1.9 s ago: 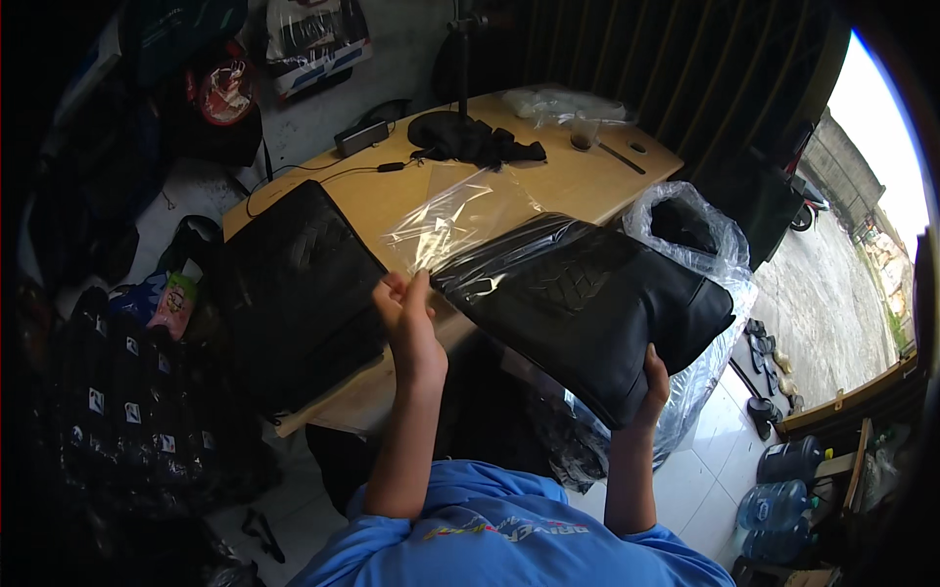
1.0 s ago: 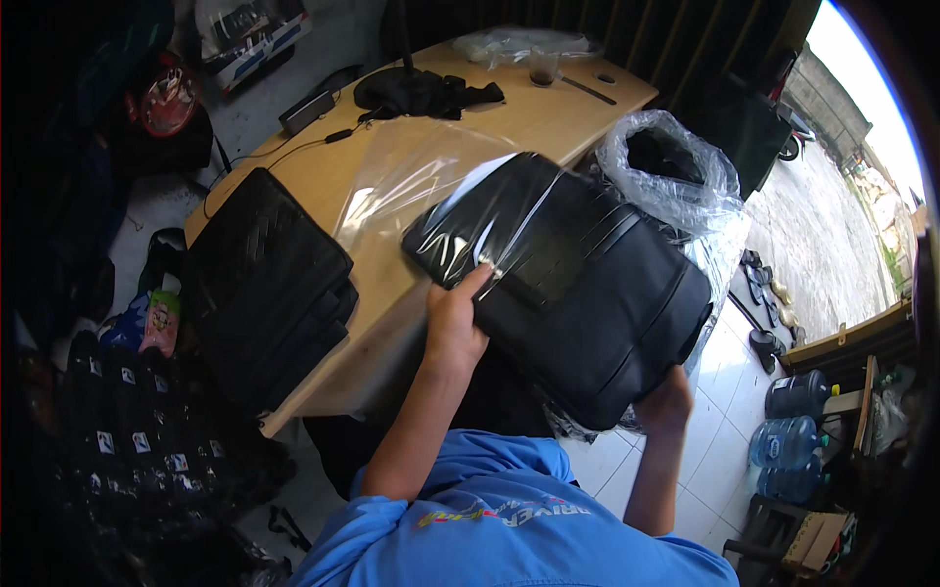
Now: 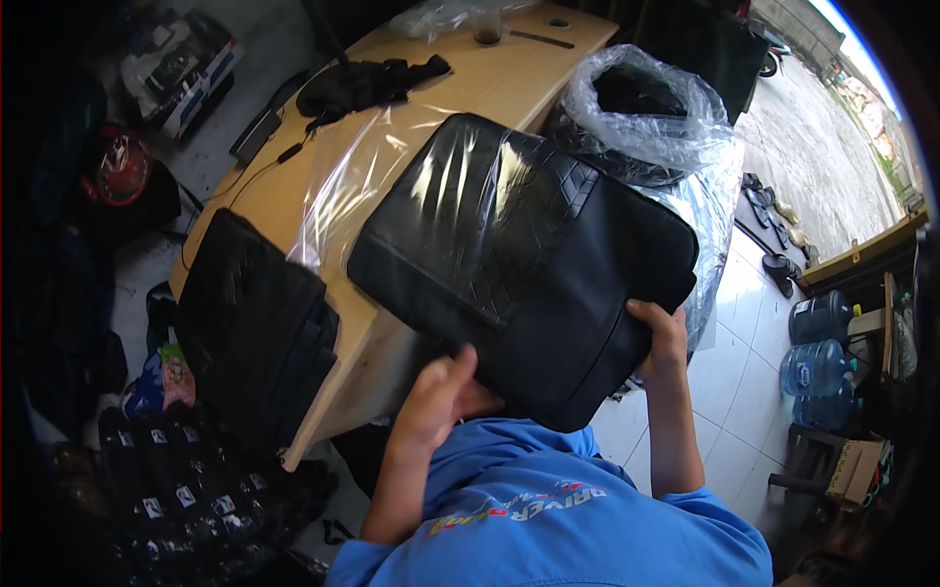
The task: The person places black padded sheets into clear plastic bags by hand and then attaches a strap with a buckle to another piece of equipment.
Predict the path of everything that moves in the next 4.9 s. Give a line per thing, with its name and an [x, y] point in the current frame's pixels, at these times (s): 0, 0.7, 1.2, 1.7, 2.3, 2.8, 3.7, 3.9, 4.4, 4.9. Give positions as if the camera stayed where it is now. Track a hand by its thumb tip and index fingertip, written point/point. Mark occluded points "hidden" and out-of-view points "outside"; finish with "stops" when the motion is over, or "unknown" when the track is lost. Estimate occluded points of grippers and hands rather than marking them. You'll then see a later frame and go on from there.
black padded laptop sleeve: [526, 264] [528, 242] [502, 222] [493, 174] [473, 191] [465, 185] [448, 169] [434, 182] [431, 185] [438, 180]
clear plastic bag: [419, 191] [394, 179] [393, 176] [457, 143] [476, 183] [489, 192] [461, 202] [449, 217] [454, 220] [462, 211]
left hand: [462, 343]/[473, 339] [552, 99]/[527, 115] [567, 75]/[552, 90] [677, 62]/[654, 70] [650, 155]/[651, 123] [660, 217]/[661, 203] [506, 334]/[503, 299] [484, 352]/[488, 315] [381, 277]/[363, 259] [396, 268]/[421, 283]
right hand: [634, 299]/[632, 269] [628, 251]/[621, 213] [602, 201]/[594, 182] [614, 166]/[605, 139] [606, 182]/[585, 169] [553, 179]/[544, 185] [527, 174]/[504, 173] [519, 198]/[496, 204] [559, 317]/[543, 296] [561, 162]/[549, 172]

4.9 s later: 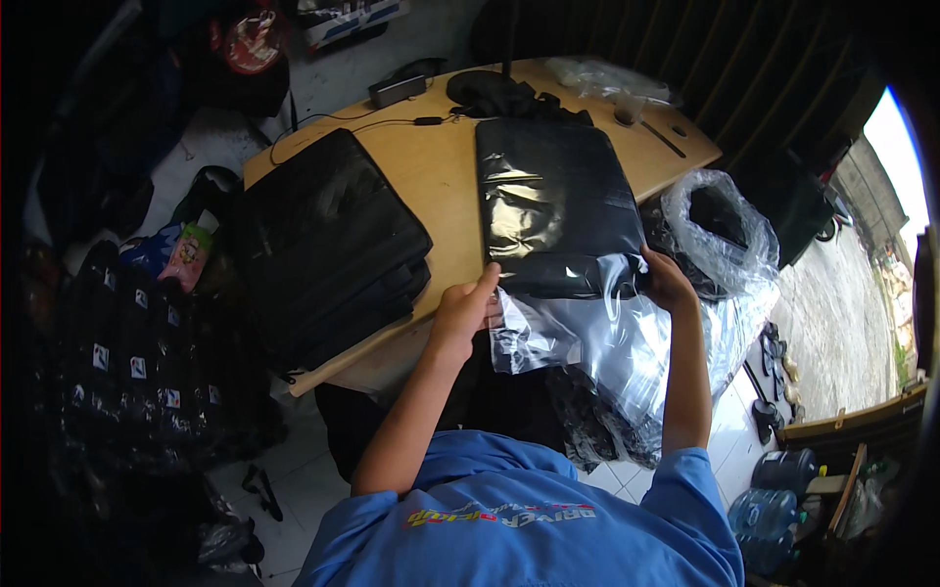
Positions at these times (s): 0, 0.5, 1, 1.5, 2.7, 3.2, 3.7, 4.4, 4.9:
black padded laptop sleeve: [558, 208] [569, 216] [178, 444] [298, 559] outside hidden hidden hidden hidden
clear plastic bag: [561, 242] [570, 247] [192, 469] [306, 558] outside hidden hidden hidden hidden
black padded laptop sleeve: [326, 235] [326, 235] [326, 235] [326, 235] [315, 241] [333, 233] [479, 236] [507, 202] [520, 194]
black strap with metal buckle: [558, 112] [558, 112] [558, 112] [558, 112] [558, 112] [558, 112] [558, 112] [564, 105] [558, 40]
left hand: [491, 261]/[501, 284] [531, 241]/[529, 226] [68, 406]/[64, 378] outside [281, 403]/[274, 388] [268, 328]/[262, 318] [367, 338]/[368, 336] [455, 321]/[454, 302] [413, 229]/[412, 208]
right hand: [643, 242]/[628, 246] [652, 241]/[648, 221] [315, 62]/[290, 102] [336, 198]/[323, 188] [361, 313]/[344, 294] [373, 307]/[372, 294] [615, 192]/[609, 183] [576, 99]/[574, 92] outside

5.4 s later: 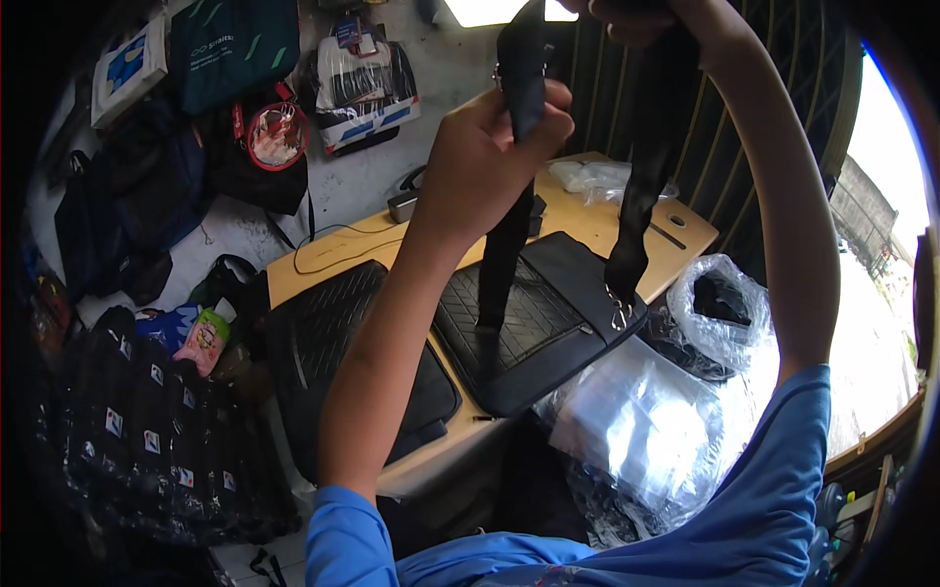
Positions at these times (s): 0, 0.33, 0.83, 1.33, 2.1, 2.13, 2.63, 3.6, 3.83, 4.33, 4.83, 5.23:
black strap with metal buckle: [526, 66] [514, 124] [445, 272] [439, 353] [472, 402] [468, 401] [530, 402] [600, 430] [627, 430] [608, 382] hidden hidden
left hand: [551, 115]/[530, 87] [423, 121]/[459, 81] [420, 256]/[436, 166] [458, 376]/[446, 308] [479, 411]/[513, 364] [475, 410]/[506, 360] [542, 421]/[496, 322] [603, 411]/[591, 409] [544, 386]/[543, 365] [539, 351]/[540, 346] [551, 341]/[552, 337] [534, 329]/[532, 325]
right hand: outside [629, 214]/[585, 102] [519, 264]/[406, 120] [469, 258]/[372, 157] [471, 439]/[492, 323] [470, 431]/[488, 321] [544, 402]/[521, 357] [600, 438]/[591, 424] [634, 430]/[621, 417] [616, 387]/[601, 373] [510, 295]/[499, 290] [506, 301]/[498, 290]

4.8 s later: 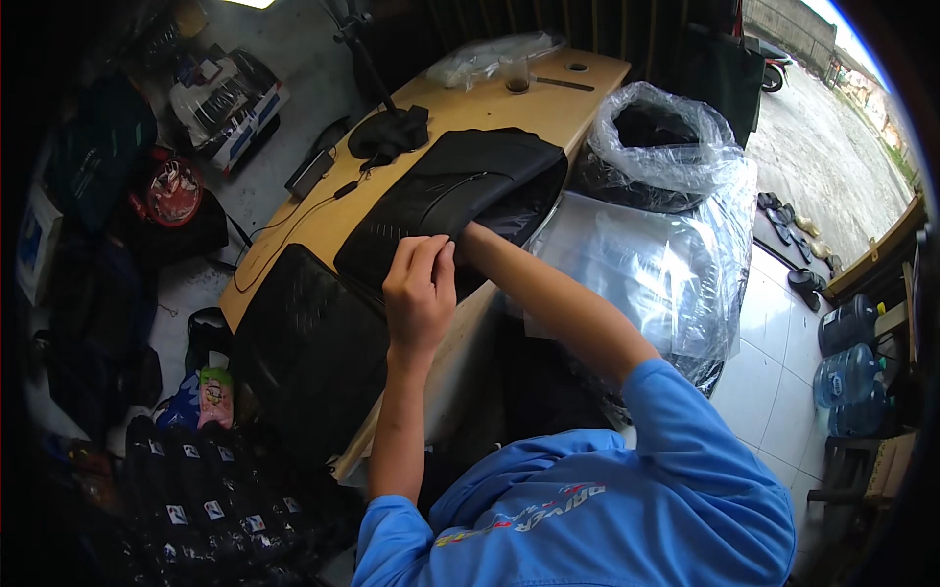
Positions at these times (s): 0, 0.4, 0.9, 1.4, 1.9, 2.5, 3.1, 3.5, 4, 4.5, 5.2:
black padded laptop sleeve: [448, 208] [435, 212] [448, 211] [445, 228] [444, 243] [448, 243] [452, 227] [444, 231] [449, 236] [443, 238] [451, 245]
left hand: [446, 242]/[445, 237] [422, 238]/[420, 235] [439, 243]/[437, 237] [477, 292]/[473, 284] [533, 151]/[535, 144] [543, 168]/[543, 165] [563, 170]/[557, 155] [562, 168]/[558, 160] [545, 173]/[550, 165] [532, 169]/[551, 158] [533, 217]/[540, 179]
right hand: [414, 213]/[403, 213] [417, 219]/[406, 212] [403, 208]/[396, 196] [528, 256]/[524, 254] [565, 175]/[556, 172] [578, 171]/[577, 168] [571, 162]/[571, 161] [573, 170]/[572, 164] [572, 187]/[575, 181] [527, 261]/[531, 255] [459, 359]/[462, 347]

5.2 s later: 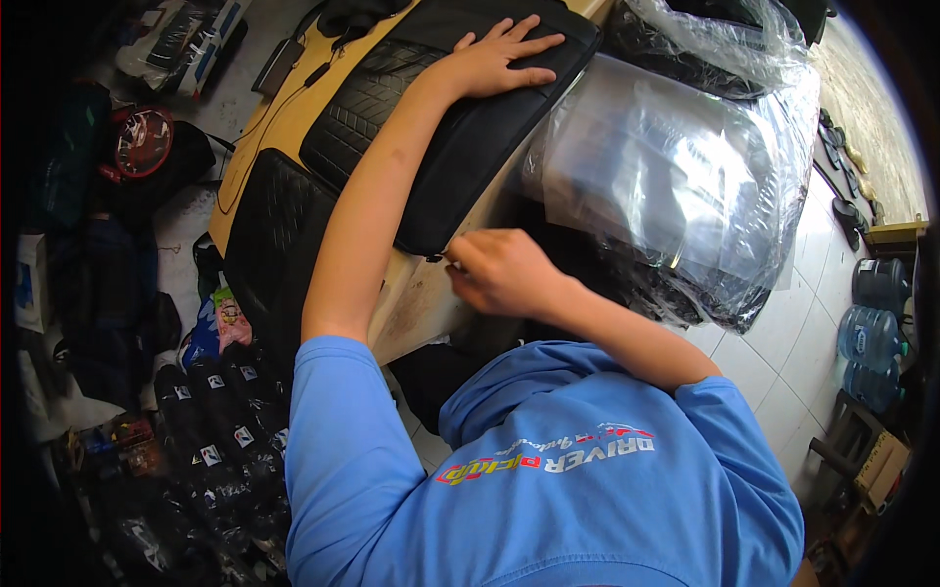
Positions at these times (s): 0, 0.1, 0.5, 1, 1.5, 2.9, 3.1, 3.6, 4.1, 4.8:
clear plastic bag: [661, 169] [661, 169] [661, 169] [669, 168] [680, 159] [359, 223] [307, 269] [154, 295] [183, 228] [264, 236]
left hand: [552, 80]/[560, 36] [554, 78]/[562, 35] [579, 137]/[584, 122] [586, 211]/[589, 181] [615, 193]/[598, 148] [148, 115]/[163, 115] [101, 213]/[118, 206] [41, 375]/[44, 363] [197, 217]/[197, 223] [235, 233]/[231, 221]
right hand: [461, 260]/[463, 246] [453, 267]/[457, 252] [644, 220]/[656, 202] [676, 197]/[679, 188] [780, 101]/[761, 101] [619, 165]/[555, 113] [493, 118]/[466, 101] [235, 99]/[225, 102] [222, 229]/[231, 219] [304, 193]/[311, 190]

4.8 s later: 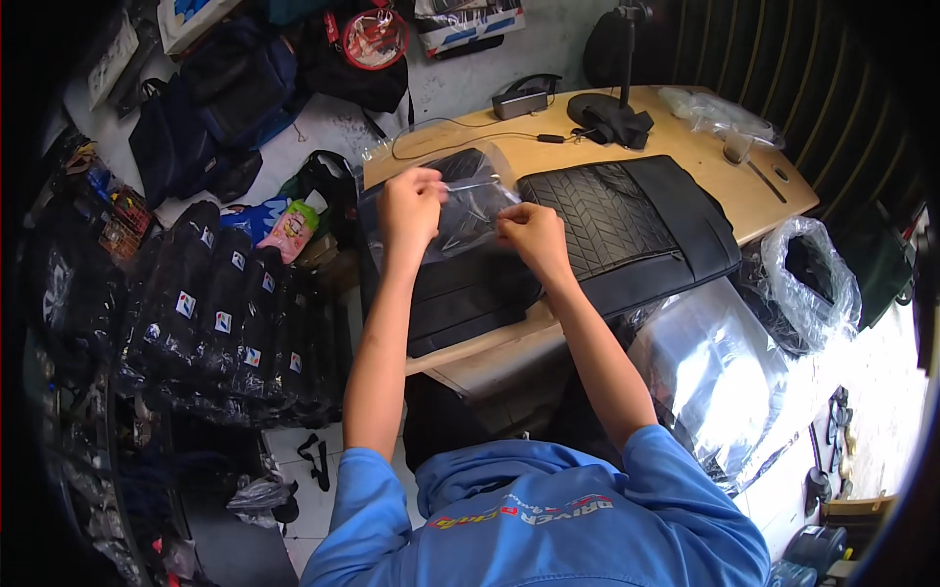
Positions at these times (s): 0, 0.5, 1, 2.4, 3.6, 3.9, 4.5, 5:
black padded laptop sleeve: [624, 232] [624, 232] [624, 232] [624, 232] [674, 261] [725, 334] [664, 349] [649, 307]
clear plastic bag: [448, 205] [448, 206] [446, 212] [496, 194] [480, 217] [480, 222] [467, 224] [469, 229]
left hand: [436, 181]/[436, 171] [460, 208]/[457, 205] [505, 215]/[502, 214] [498, 173]/[499, 163] [533, 180]/[535, 170] [540, 180]/[543, 170] [539, 194]/[542, 184] [544, 249]/[558, 233]
right hand: [501, 209]/[501, 211] [535, 198]/[537, 195] [513, 194]/[507, 205] [532, 179]/[538, 139] [766, 264]/[755, 249] [835, 365]/[828, 340] [794, 393]/[794, 374] [770, 347]/[755, 338]

